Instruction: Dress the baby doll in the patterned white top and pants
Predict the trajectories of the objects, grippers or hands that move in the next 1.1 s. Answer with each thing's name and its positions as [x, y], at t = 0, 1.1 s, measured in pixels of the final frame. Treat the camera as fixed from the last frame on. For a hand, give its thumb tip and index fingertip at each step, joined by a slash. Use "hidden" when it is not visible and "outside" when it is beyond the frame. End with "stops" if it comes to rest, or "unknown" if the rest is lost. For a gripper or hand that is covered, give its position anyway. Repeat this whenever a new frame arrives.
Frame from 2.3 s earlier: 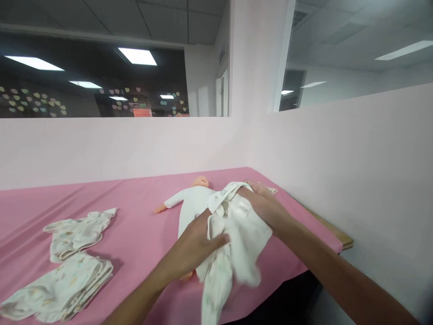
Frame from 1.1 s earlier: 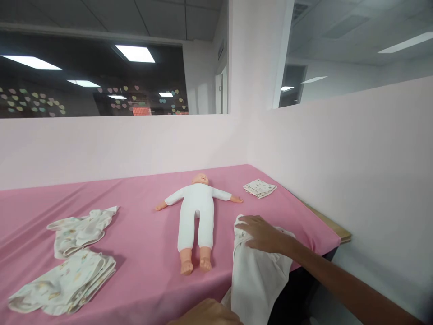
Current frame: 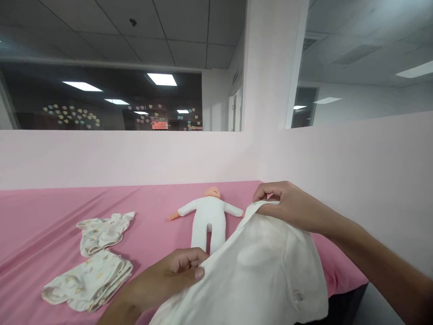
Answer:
patterned white baby top: [254, 271] [159, 271]
left hand: [206, 266]/[211, 274] [97, 230]/[101, 234]
right hand: [255, 207]/[259, 212] [213, 221]/[218, 234]

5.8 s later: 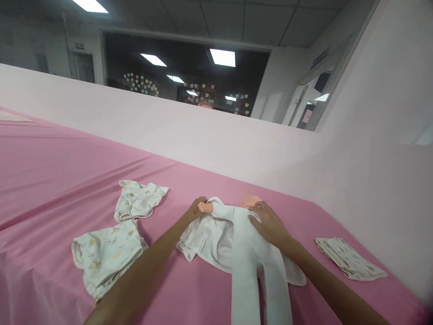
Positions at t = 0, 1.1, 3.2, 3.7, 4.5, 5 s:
patterned white baby top: [216, 239] [208, 222] [240, 240] [232, 233] [238, 235] [238, 236]
baby doll with white cloth body: [254, 248] hidden [246, 262] [247, 261] [243, 262] [241, 258]
left hand: [212, 203]/[210, 202] [242, 226]/[247, 226] [285, 240]/[290, 235] [298, 255]/[292, 238] [298, 251]/[290, 242] [286, 245]/[283, 241]

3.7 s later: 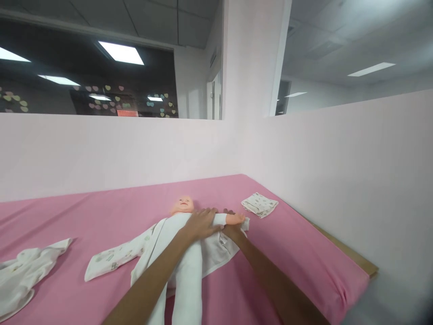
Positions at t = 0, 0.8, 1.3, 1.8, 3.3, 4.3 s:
patterned white baby top: [173, 239] [176, 238] [174, 240] [179, 245] stops
left hand: [221, 225]/[218, 214] [223, 221]/[219, 217] [216, 222]/[215, 219] [161, 235]/[155, 224] [175, 217]/[168, 219] [171, 213]/[174, 214]
right hand: [217, 214]/[220, 210] [234, 209]/[234, 209] [220, 219]/[218, 215] [205, 247]/[201, 229] [183, 208]/[181, 211] [178, 207]/[176, 213]

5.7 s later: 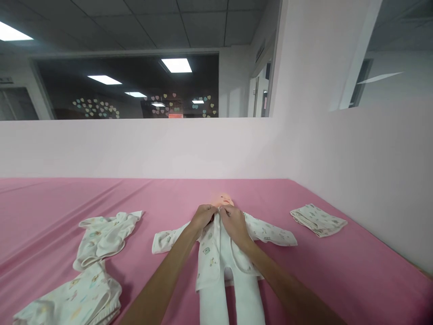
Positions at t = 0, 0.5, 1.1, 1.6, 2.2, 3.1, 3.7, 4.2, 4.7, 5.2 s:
patterned white baby top: [222, 244] [221, 244] [223, 244] [223, 245] [223, 243] [219, 245] [220, 246] [221, 232] [220, 235] [219, 236]
left hand: [217, 210]/[212, 215] [220, 209]/[215, 214] [217, 224]/[218, 225] [215, 224]/[218, 229] [219, 224]/[220, 230] [218, 222]/[216, 230] [220, 231]/[220, 228] [219, 243]/[224, 245] [224, 244]/[224, 253] [223, 247]/[224, 253]
right hand: [223, 208]/[224, 218] [223, 208]/[218, 209] [232, 222]/[228, 223] [233, 222]/[228, 221] [228, 220]/[225, 217] [226, 233]/[218, 222] [228, 235]/[228, 221] [238, 245]/[234, 248] [235, 245]/[232, 242] [233, 251]/[227, 245]

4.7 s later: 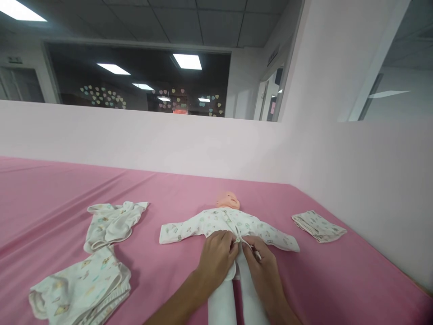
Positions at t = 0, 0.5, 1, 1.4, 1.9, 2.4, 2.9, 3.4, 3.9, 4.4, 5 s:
patterned white baby top: [229, 231] [227, 232] [226, 233] [227, 234] [228, 233] [230, 240] [229, 233] stops
patterned white baby pants: [318, 227] [318, 227] [318, 227] [318, 227] [318, 227] [318, 227] [318, 227] [318, 227] [322, 225] [259, 208] hidden
left hand: [231, 240]/[231, 248] [231, 242]/[231, 248] [231, 240]/[227, 249] [230, 239]/[229, 247] [228, 240]/[230, 248] [215, 224]/[209, 236] [215, 219]/[212, 230] [212, 219]/[211, 222] unknown
right hand: [244, 242]/[240, 238] [242, 247]/[235, 241] [238, 252]/[232, 240] [239, 250]/[234, 239] [239, 256]/[233, 250] unknown

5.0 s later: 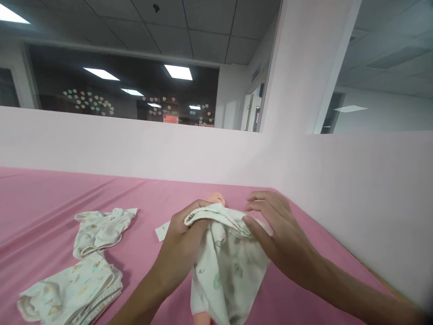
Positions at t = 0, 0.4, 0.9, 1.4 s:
patterned white baby pants: [227, 257] [265, 285] [257, 279] [225, 293]
left hand: [212, 212]/[219, 215] [224, 220]/[225, 221] [222, 199]/[226, 212] [241, 231]/[220, 249]
right hand: [250, 216]/[247, 217] [268, 233]/[265, 249] [290, 238]/[272, 220] [246, 256]/[248, 255]

